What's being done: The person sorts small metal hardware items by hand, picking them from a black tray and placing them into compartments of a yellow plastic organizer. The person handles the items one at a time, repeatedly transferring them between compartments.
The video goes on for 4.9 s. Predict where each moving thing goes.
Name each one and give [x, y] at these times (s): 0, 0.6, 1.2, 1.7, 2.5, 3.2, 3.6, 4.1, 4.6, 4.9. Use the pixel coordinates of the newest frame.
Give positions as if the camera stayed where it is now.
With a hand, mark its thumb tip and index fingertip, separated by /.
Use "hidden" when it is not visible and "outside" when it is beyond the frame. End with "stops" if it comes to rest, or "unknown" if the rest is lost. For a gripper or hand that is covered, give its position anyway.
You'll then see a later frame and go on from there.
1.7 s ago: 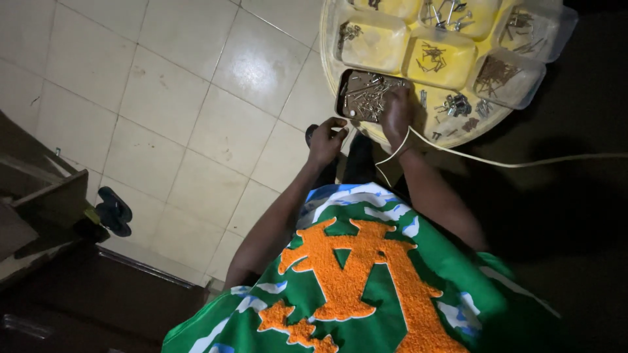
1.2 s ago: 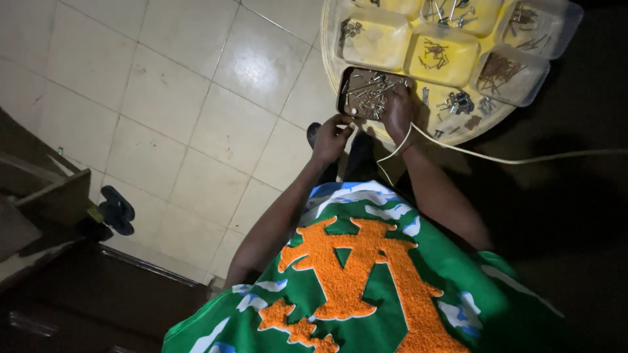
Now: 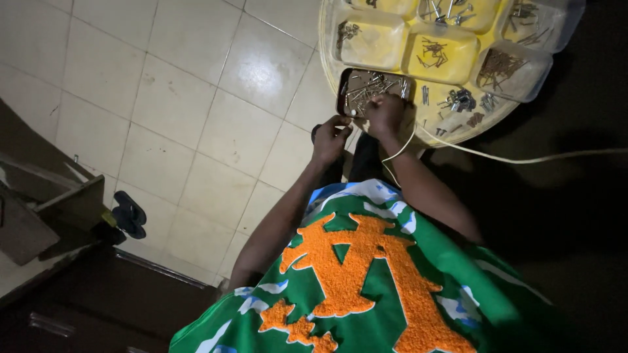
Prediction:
small rusty nail: hidden [374, 107] [406, 110] [471, 109] hidden hidden hidden hidden hidden hidden
small rusty nail: hidden hidden hidden hidden hidden hidden hidden [380, 105] [382, 104] [408, 98]
left hand: [350, 127]/[348, 120] [346, 132]/[345, 126] [380, 130]/[379, 125] [467, 125]/[462, 118] [421, 113]/[420, 107] [350, 121]/[347, 114] [355, 121]/[352, 115] [351, 126]/[350, 120] [361, 122]/[359, 115] [383, 121]/[381, 115]
right hand: [369, 104]/[373, 104] [373, 109]/[374, 105] [408, 111]/[409, 110] [478, 110]/[479, 107] [442, 93]/[440, 95] [378, 111]/[376, 108] [379, 108]/[378, 100] [385, 106]/[385, 106] [386, 104]/[387, 100] [413, 102]/[413, 98]

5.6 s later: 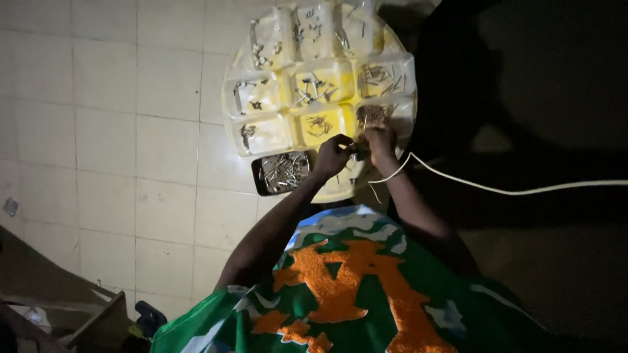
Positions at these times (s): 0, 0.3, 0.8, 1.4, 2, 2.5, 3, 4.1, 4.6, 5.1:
thin silver nail: hidden hidden hidden hidden hidden hidden [294, 171] [302, 159] [338, 152] [366, 120]
left hand: [353, 147]/[350, 141] [352, 140]/[350, 137] [290, 169]/[292, 172] [265, 184]/[266, 180] [265, 179]/[267, 177] [267, 185]/[267, 181] [269, 186]/[270, 182] [284, 172]/[286, 170] [309, 164]/[313, 161] [347, 139]/[350, 140]
right hand: [365, 128]/[367, 126] [368, 105]/[371, 104] [305, 152]/[304, 151] [287, 170]/[288, 170] [293, 164]/[290, 162] [296, 167]/[299, 167] [290, 169]/[292, 165] [301, 159]/[304, 158] [341, 144]/[341, 143] [375, 123]/[375, 121]

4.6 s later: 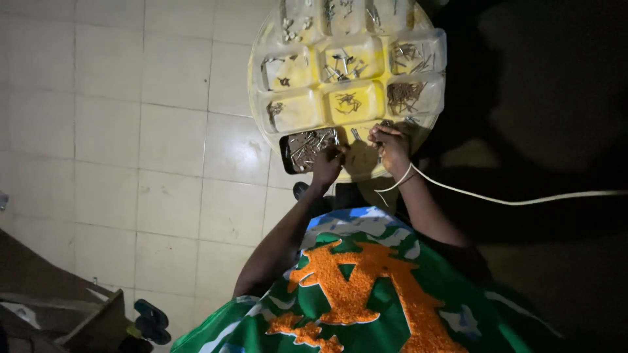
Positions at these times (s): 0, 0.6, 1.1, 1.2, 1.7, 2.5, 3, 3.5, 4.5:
thin silver nail: [372, 141] [398, 108] [394, 73] hidden hidden hidden hidden hidden hidden
left hand: [342, 154]/[346, 151] [384, 128]/[385, 128] [398, 82]/[394, 74] [395, 75]/[392, 69] [358, 130]/[356, 128] [303, 172]/[302, 168] stops
right hand: [375, 132]/[375, 132] [409, 112]/[408, 110] [404, 61]/[410, 60] [403, 48]/[408, 46] [368, 108]/[367, 107] [319, 165]/[317, 165] [327, 161]/[326, 162] [328, 143]/[324, 141] [332, 140]/[328, 138]

